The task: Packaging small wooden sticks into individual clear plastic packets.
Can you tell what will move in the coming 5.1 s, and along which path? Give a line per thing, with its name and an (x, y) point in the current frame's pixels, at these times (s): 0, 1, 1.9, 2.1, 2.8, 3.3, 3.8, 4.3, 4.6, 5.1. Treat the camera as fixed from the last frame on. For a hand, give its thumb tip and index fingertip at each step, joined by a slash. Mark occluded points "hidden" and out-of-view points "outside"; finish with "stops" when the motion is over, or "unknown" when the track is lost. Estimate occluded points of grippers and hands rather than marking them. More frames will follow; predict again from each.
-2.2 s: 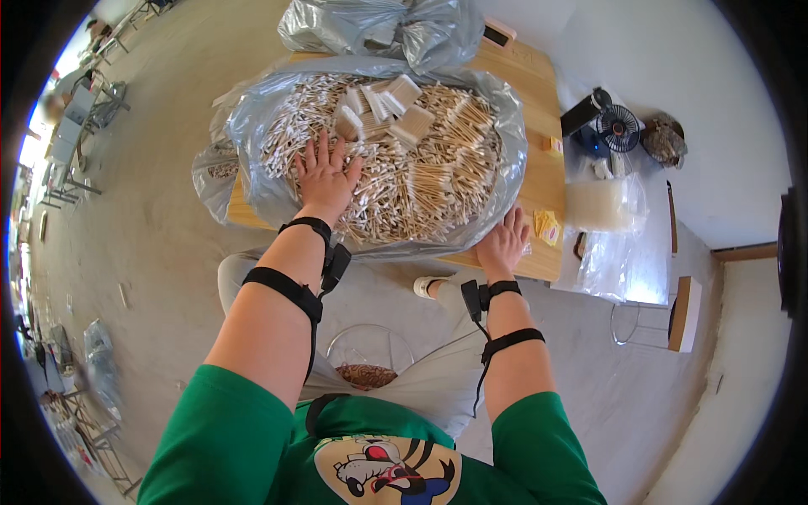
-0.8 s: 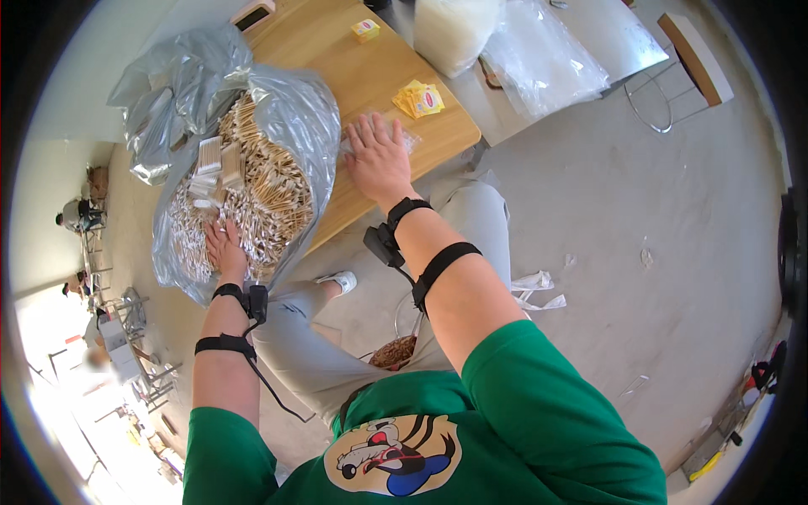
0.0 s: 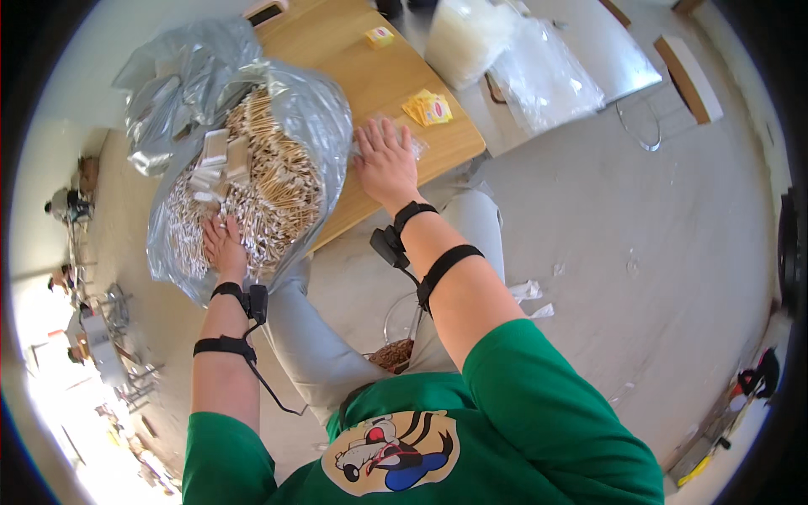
clear plastic packet of cotton swabs: (237, 159) (237, 159) (235, 171) (237, 190) (245, 221) (252, 217) (248, 219) (251, 210) (260, 198) (261, 213)
left hand: (232, 221)/(213, 216) (247, 210)/(230, 205) (247, 210)/(229, 205) (231, 210)/(224, 212) (244, 210)/(252, 212) (255, 216)/(258, 219) (252, 222)/(255, 222) (260, 222)/(259, 222) (239, 214)/(245, 208) (252, 205)/(249, 208)
right hand: (358, 158)/(362, 129) (370, 106)/(366, 92) (244, 149)/(245, 147) (245, 171)/(247, 167) (245, 224)/(236, 221) (257, 211)/(250, 207) (253, 204)/(244, 202) (263, 192)/(258, 189) (279, 184)/(272, 182) (253, 193)/(259, 190)

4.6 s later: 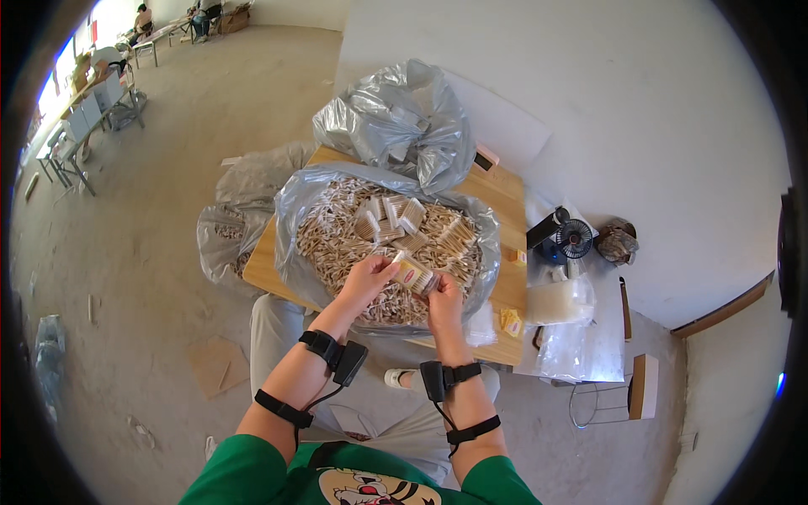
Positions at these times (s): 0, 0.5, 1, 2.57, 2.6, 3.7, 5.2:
clear plastic packet of cotton swabs: (413, 274) (406, 283) (401, 271) (397, 259) (399, 258) (457, 316) hidden
small yellow paper label: hidden hidden hidden (402, 270) (405, 267) (503, 319) hidden
left hand: (396, 266)/(392, 264) (407, 271)/(400, 269) (388, 253)/(389, 255) (383, 244)/(379, 244) (385, 245)/(382, 245) (450, 291)/(445, 295) unknown
right hand: (428, 280)/(424, 273) (415, 267)/(417, 268) (437, 265)/(422, 269) (418, 270)/(415, 266) (420, 272)/(418, 268) (493, 319)/(493, 316) (458, 325)/(476, 304)

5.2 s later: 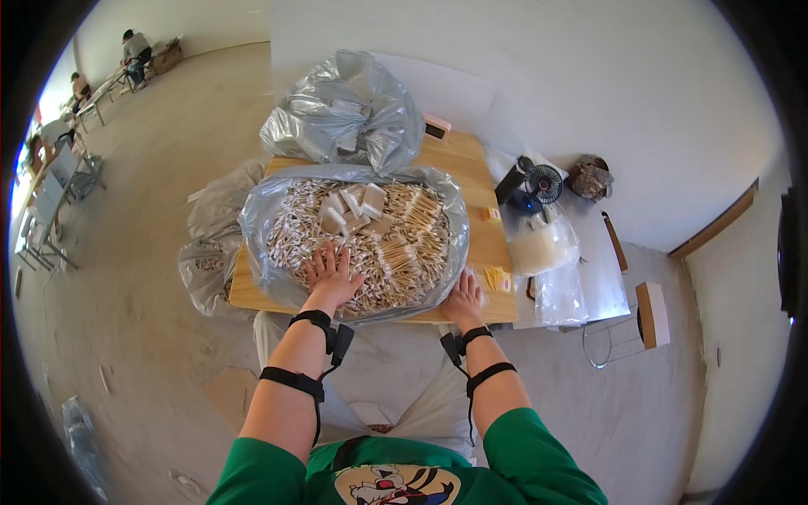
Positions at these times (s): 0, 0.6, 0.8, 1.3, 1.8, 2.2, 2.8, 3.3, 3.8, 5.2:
clear plastic packet of cotton swabs: (372, 201) (372, 201) (372, 201) (372, 201) (375, 203) (396, 217) (389, 258) (385, 261) (387, 260) (375, 261)
right hand: (445, 295)/(458, 271) (470, 270)/(471, 262) (464, 274)/(462, 267) (419, 256)/(416, 248) (381, 224)/(401, 207) (404, 219)/(409, 215) (398, 252)/(402, 236) (400, 261)/(399, 248) (407, 258)/(404, 252) (394, 242)/(393, 249)

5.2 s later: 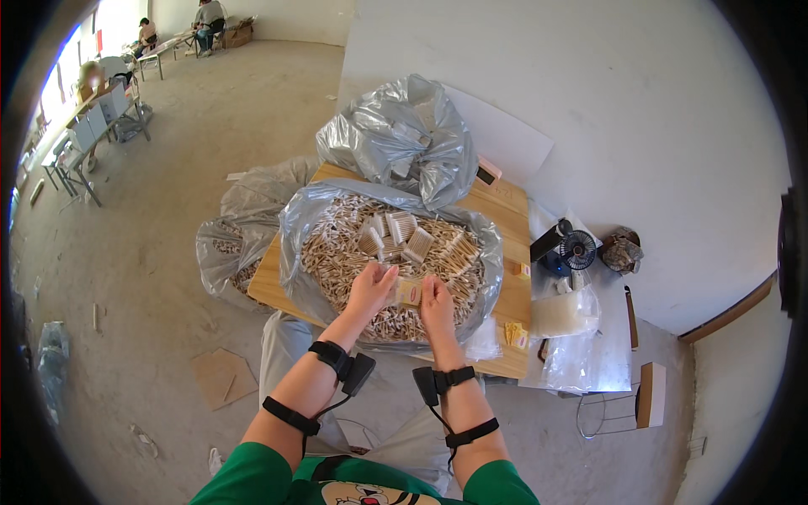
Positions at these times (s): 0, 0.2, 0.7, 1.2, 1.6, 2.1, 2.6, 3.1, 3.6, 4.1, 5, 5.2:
clear plastic packet of cotton swabs: (405, 292) (406, 292) (371, 277) (373, 258) (353, 273) (365, 288) (409, 306) (490, 338) (483, 342) (482, 340) hidden hidden
clear plastic packet of cotton swabs: (418, 245) (418, 245) (418, 245) (418, 245) (418, 245) (418, 245) (418, 245) (418, 245) (418, 245) (416, 237) (421, 301) (413, 309)
small yellow paper label: (409, 293) (410, 293) (372, 282) (392, 286) (390, 278) (527, 333) (515, 334) (521, 338) (521, 338) (521, 338) hidden hidden
left hand: (394, 270)/(389, 277) (394, 271)/(382, 282) (363, 259)/(350, 270) (370, 238)/(357, 245) (343, 252)/(335, 264) (352, 264)/(346, 277) (400, 281)/(393, 293) (429, 309)/(423, 314) (383, 269)/(377, 269) (407, 253)/(423, 245) (396, 296)/(394, 303) (397, 308)/(395, 317)
right hand: (427, 278)/(424, 284) (429, 278)/(426, 284) (440, 269)/(449, 267) (386, 284)/(396, 273) (395, 284)/(396, 285) (530, 340)/(535, 336) (511, 340)/(512, 339) (472, 357)/(478, 349) (490, 355)/(496, 351) (478, 365)/(482, 360) (431, 301)/(438, 288) (429, 302)/(437, 287)

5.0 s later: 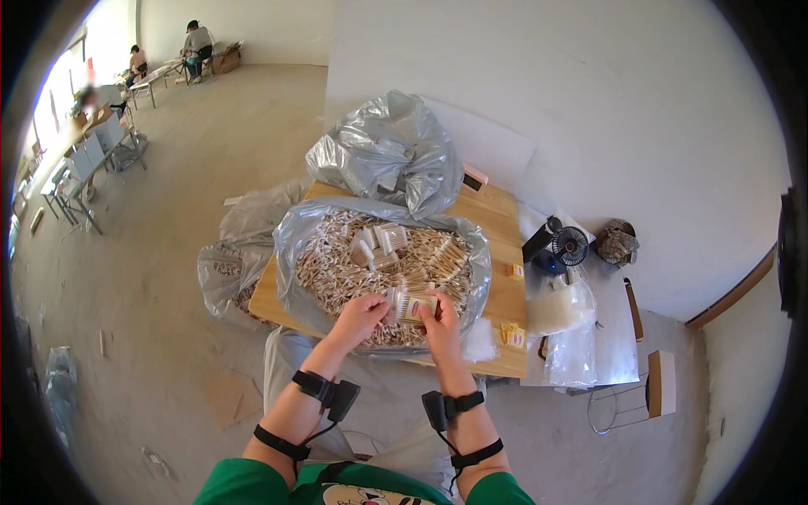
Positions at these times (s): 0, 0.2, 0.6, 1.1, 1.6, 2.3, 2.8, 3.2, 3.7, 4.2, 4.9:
clear plastic packet of cotton swabs: (412, 307) (404, 314) (400, 320) (399, 317) (398, 316) (390, 309) (391, 312) (389, 299) (377, 287) (364, 289) (335, 283)
small yellow paper label: (419, 308) (415, 314) hidden hidden hidden hidden hidden hidden hidden hidden (386, 302)
left hand: (387, 304)/(386, 310) (388, 314)/(387, 323) (400, 319)/(397, 324) (397, 322)/(391, 325) (394, 329)/(388, 326) (389, 309)/(380, 303) (383, 298)/(381, 300) (384, 289)/(379, 293) (359, 274)/(363, 281) (345, 281)/(346, 295) (318, 279)/(320, 292)
right hand: (422, 305)/(428, 293) (420, 307)/(426, 292) (406, 325)/(406, 307) (407, 323)/(412, 308) (411, 318)/(414, 307) (405, 301)/(405, 297) (401, 291)/(399, 294) (397, 273)/(400, 276) (407, 278)/(398, 278) (403, 278)/(406, 284) (391, 304)/(394, 289)

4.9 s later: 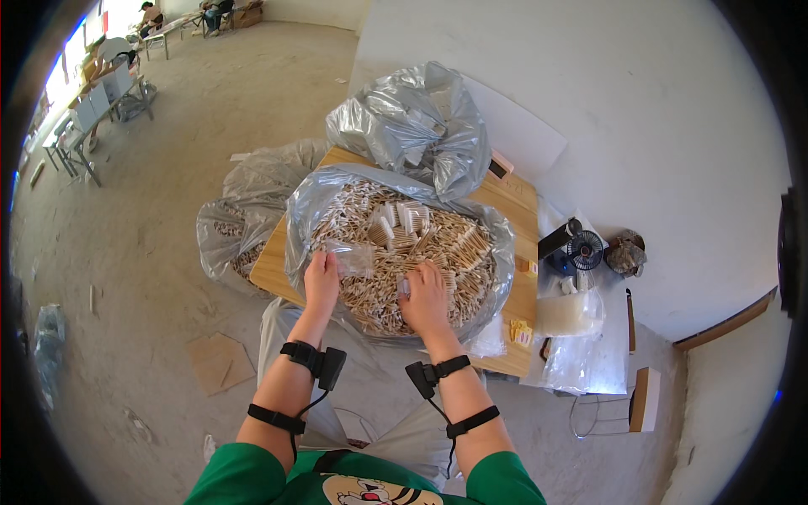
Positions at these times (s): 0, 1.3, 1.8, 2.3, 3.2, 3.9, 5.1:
clear plastic packet of cotton swabs: (351, 260) (396, 276) (462, 326) (483, 333) hidden hidden hidden
clear plastic packet of cotton swabs: (380, 231) (380, 231) (380, 231) (380, 231) (363, 214) (418, 294) (413, 326)
small yellow paper label: (404, 287) (518, 329) (521, 333) stops
left hand: (333, 253)/(333, 268) (374, 268)/(377, 276) (449, 309)/(453, 310) (415, 282)/(419, 283) (377, 224)/(358, 200) (396, 275)/(404, 284) (414, 325)/(407, 332)
right hand: (408, 289)/(413, 273) (526, 331)/(527, 322) (515, 328)/(519, 320) (500, 343)/(504, 340) (461, 330)/(477, 309) (435, 300)/(438, 297) (421, 334)/(421, 322)

